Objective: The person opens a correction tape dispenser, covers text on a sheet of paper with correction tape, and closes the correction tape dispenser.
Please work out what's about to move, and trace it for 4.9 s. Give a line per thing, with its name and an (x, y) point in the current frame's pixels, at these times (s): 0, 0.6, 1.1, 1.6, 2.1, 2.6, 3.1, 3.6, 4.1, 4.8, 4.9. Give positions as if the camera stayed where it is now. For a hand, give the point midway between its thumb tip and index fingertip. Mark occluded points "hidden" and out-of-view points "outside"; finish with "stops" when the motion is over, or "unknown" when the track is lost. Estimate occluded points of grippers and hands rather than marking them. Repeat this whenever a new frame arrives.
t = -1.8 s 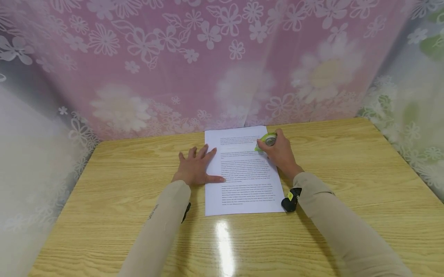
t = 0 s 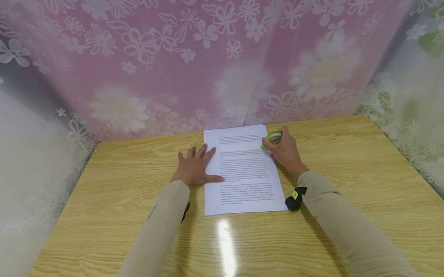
green correction tape dispenser: (273, 138) (274, 139) (281, 138) (277, 136) (232, 141) (231, 143) (231, 143) (230, 144) (232, 143) (237, 143) (237, 143)
right hand: (273, 137) (275, 137) (282, 133) (277, 130) (234, 138) (233, 140) (232, 141) (232, 142) (234, 141) (238, 141) (239, 141)

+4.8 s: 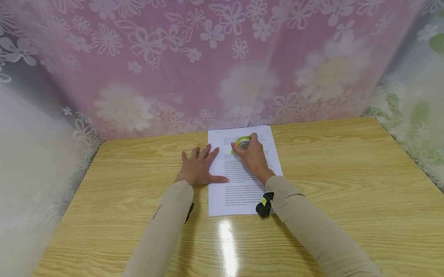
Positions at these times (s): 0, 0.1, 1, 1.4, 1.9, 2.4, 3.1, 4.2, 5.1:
green correction tape dispenser: (241, 144) (242, 144) (249, 144) (252, 143) (256, 143) (259, 143) (264, 143) (272, 143) (280, 142)
right hand: (243, 142) (243, 142) (250, 142) (253, 142) (257, 141) (260, 142) (264, 142) (272, 141) (280, 141)

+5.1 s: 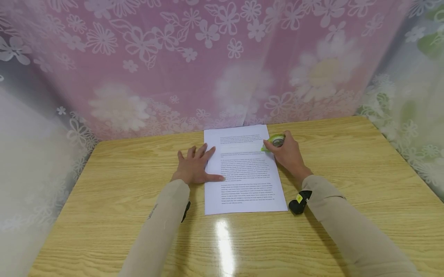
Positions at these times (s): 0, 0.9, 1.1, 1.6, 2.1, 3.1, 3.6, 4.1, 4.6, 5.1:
green correction tape dispenser: (275, 141) (278, 141) (282, 139) (281, 140) (279, 140) (279, 141) (281, 140) (282, 141) (258, 140) (234, 144)
right hand: (275, 140) (278, 139) (282, 137) (281, 137) (279, 138) (280, 137) (282, 137) (282, 137) (257, 137) (235, 141)

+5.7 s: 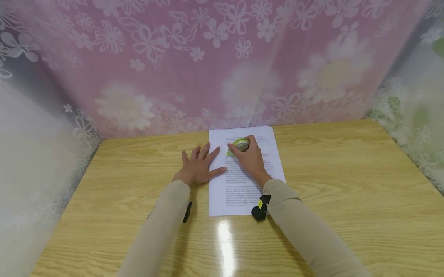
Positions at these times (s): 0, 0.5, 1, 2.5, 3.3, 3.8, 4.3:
green correction tape dispenser: (239, 145) (238, 146) (237, 146) (243, 145) (249, 145) (253, 146) (258, 145)
right hand: (240, 143) (238, 143) (238, 144) (244, 144) (250, 144) (254, 144) (258, 143)

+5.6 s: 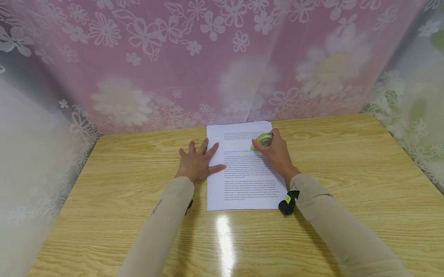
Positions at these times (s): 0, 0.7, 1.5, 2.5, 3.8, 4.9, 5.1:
green correction tape dispenser: (263, 141) (268, 140) (272, 140) (278, 140) (289, 138) (238, 142) (238, 142)
right hand: (264, 138) (268, 138) (272, 138) (278, 138) (290, 135) (238, 139) (238, 139)

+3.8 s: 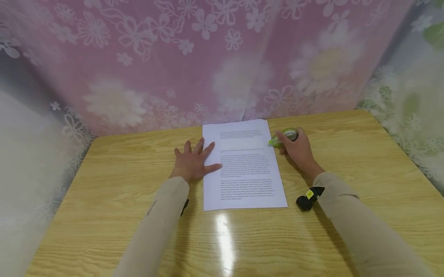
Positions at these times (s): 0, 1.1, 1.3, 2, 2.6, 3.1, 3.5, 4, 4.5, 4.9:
green correction tape dispenser: (285, 136) (234, 141) (234, 141) (232, 141) (231, 141) (235, 141) (239, 141) (243, 140) (249, 140) (253, 140)
right hand: (285, 133) (234, 138) (234, 138) (233, 138) (232, 139) (236, 140) (240, 139) (244, 139) (249, 139) (254, 139)

